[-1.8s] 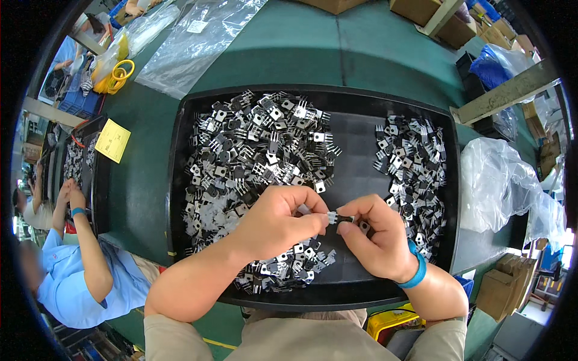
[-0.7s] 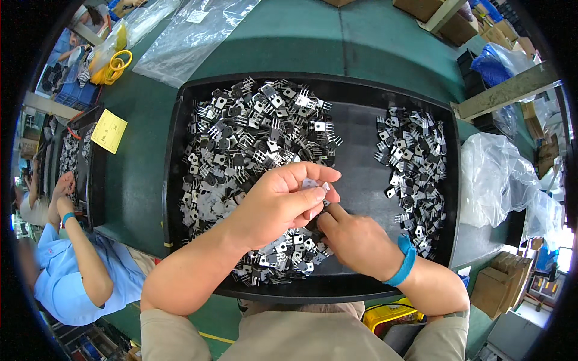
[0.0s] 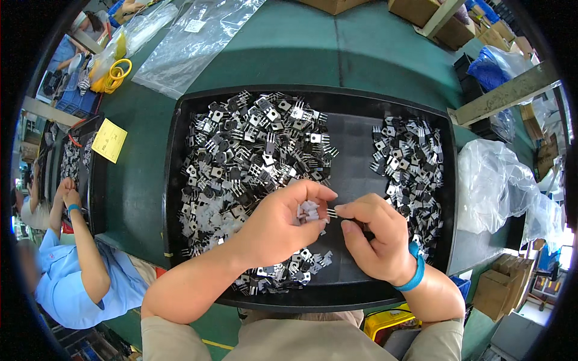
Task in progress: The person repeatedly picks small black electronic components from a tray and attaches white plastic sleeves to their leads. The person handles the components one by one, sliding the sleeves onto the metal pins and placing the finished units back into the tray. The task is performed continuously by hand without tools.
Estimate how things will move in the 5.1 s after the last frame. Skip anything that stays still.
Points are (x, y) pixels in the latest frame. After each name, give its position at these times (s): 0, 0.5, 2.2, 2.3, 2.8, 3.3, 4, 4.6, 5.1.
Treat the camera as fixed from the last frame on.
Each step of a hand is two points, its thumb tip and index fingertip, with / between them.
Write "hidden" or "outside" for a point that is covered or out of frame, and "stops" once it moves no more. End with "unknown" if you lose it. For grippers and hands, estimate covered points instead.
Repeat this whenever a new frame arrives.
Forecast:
bunch of white plastic sleeves: (308, 211) (308, 216) (304, 217) (304, 217) (306, 197) (310, 203) (310, 205) (310, 209) (303, 217)
black three-pin component: (338, 213) (330, 222) (337, 223) (337, 224) hidden hidden hidden hidden hidden
left hand: (323, 227)/(331, 200) (322, 230)/(333, 203) (325, 226)/(321, 229) (324, 227)/(320, 231) (313, 205)/(325, 195) (319, 212)/(330, 200) (323, 214)/(333, 204) (327, 221)/(336, 205) (327, 229)/(326, 229)
right hand: (348, 224)/(342, 212) (347, 231)/(335, 219) (341, 227)/(336, 214) (340, 229)/(334, 216) (320, 255)/(321, 245) (320, 271)/(319, 262) (341, 228)/(349, 214) (338, 231)/(344, 216) (339, 231)/(343, 214)

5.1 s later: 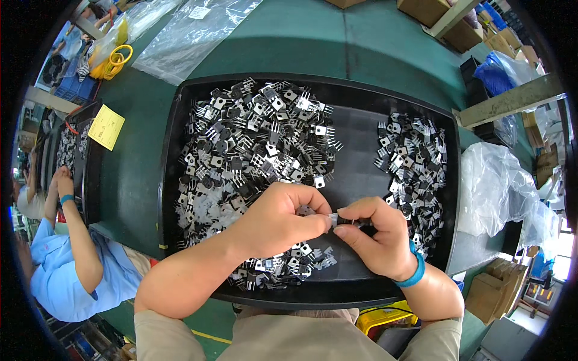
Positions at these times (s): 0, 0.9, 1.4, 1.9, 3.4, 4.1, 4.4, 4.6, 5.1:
bunch of white plastic sleeves: (306, 211) (311, 195) (309, 207) (310, 211) (304, 209) (305, 215) (305, 201) (305, 189) (301, 192)
black three-pin component: hidden hidden (351, 215) (340, 217) (349, 219) (341, 223) hidden hidden hidden
left hand: (331, 225)/(329, 225) (328, 205)/(335, 194) (330, 221)/(333, 215) (331, 224)/(335, 219) (332, 220)/(332, 220) (329, 227)/(325, 228) (330, 223)/(330, 220) (316, 199)/(331, 184) (326, 190)/(336, 189)
right hand: (343, 227)/(348, 210) (312, 280)/(312, 270) (355, 225)/(356, 209) (355, 223)/(349, 215) (353, 226)/(353, 214) (342, 231)/(341, 219) (342, 226)/(343, 217) (331, 234)/(318, 225) (312, 251)/(312, 247)

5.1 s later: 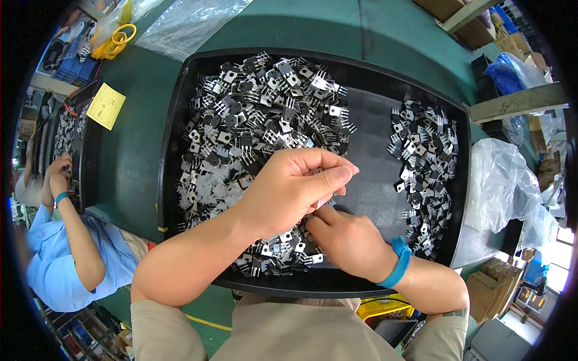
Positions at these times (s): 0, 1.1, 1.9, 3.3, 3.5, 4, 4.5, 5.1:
bunch of white plastic sleeves: (315, 172) (324, 197) (325, 200) (335, 166) (315, 169) hidden hidden (315, 193)
left hand: (343, 172)/(352, 172) (346, 209)/(347, 203) (341, 209)/(344, 201) (337, 169)/(351, 159) (337, 174)/(349, 169) (341, 177)/(346, 182) (343, 192)/(346, 198) (342, 202)/(343, 202)
right hand: (320, 236)/(320, 232) (372, 207)/(369, 193) (367, 212)/(359, 201) (318, 234)/(316, 223) (320, 243)/(322, 233) (369, 205)/(371, 192) (370, 204)/(369, 192) (361, 203)/(359, 191)

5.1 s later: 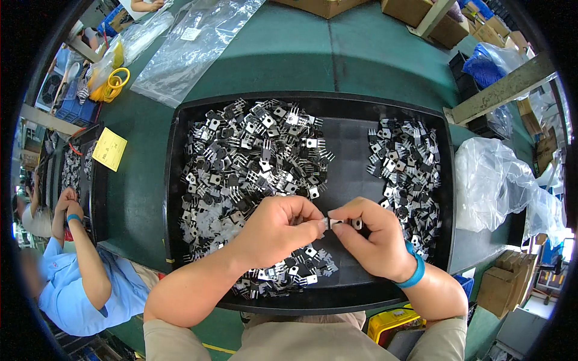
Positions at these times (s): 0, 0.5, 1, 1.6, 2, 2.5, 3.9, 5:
bunch of white plastic sleeves: (297, 221) (301, 195) (295, 196) (308, 202) (305, 208) (307, 212) (299, 221) hidden
black three-pin component: hidden hidden (312, 268) (334, 234) (344, 230) (344, 223) (339, 227) (344, 229)
left hand: (322, 227)/(323, 227) (305, 202)/(320, 186) (304, 193)/(315, 186) (317, 204)/(324, 201) (319, 209)/(320, 222) (322, 215)/(323, 223) (320, 229)/(320, 233) (319, 217)/(321, 228)
right hand: (340, 226)/(337, 215) (320, 262)/(317, 257) (317, 273)/(314, 264) (330, 240)/(326, 219) (344, 236)/(349, 224) (344, 232)/(348, 222) (339, 235)/(338, 224) (328, 242)/(348, 225)

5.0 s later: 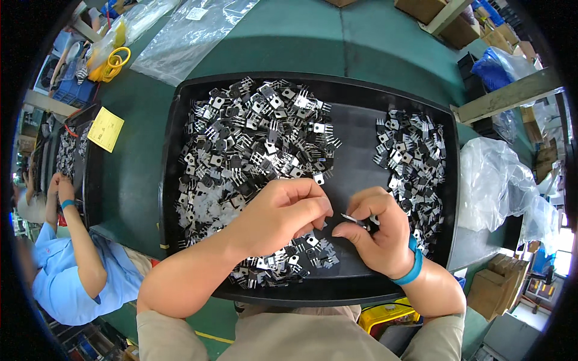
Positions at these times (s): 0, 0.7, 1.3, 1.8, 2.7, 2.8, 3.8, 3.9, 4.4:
bunch of white plastic sleeves: hidden (305, 178) (317, 183) (325, 199) (328, 207) (327, 207) hidden hidden (299, 212)
black three-pin component: hidden hidden hidden (360, 209) (343, 208) (342, 209) (346, 216) (358, 195) hidden
left hand: (325, 204)/(327, 216) (311, 178)/(321, 163) (321, 190)/(332, 169) (326, 205)/(333, 200) (325, 213)/(331, 209) (325, 214)/(331, 210) (331, 218)/(328, 221) (327, 206)/(328, 210) (315, 180)/(330, 193)
right hand: (333, 231)/(355, 214) (335, 222)/(334, 205) (309, 262)/(305, 251) (362, 215)/(363, 204) (355, 219)/(352, 207) (355, 219)/(351, 207) (349, 221)/(345, 205) (368, 202)/(363, 186) (391, 197)/(398, 166)

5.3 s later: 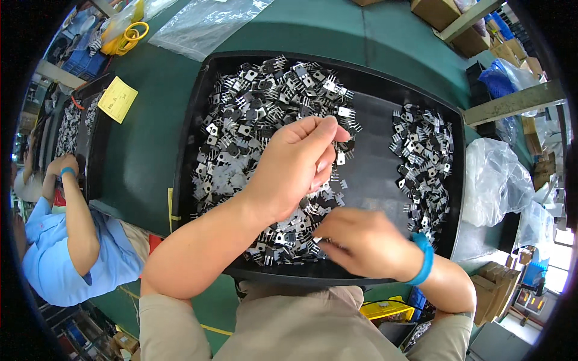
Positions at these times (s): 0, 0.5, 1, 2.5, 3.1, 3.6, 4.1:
bunch of white plastic sleeves: hidden hidden (336, 200) (343, 180) (340, 185) (333, 191) (330, 173)
black three-pin component: hidden (338, 225) (347, 209) (381, 185) (370, 192) (367, 197) hidden
left hand: (330, 123)/(346, 141) (344, 150)/(355, 157) (344, 163)/(357, 183) (357, 187)/(361, 188) (359, 193)/(360, 195) (353, 203)/(352, 203) (340, 161)/(357, 160)
right hand: (328, 246)/(321, 234) (344, 232)/(346, 223) (350, 209)/(359, 199) (384, 193)/(388, 179) (381, 198)/(377, 185) (368, 204)/(365, 189) (364, 198)/(370, 192)

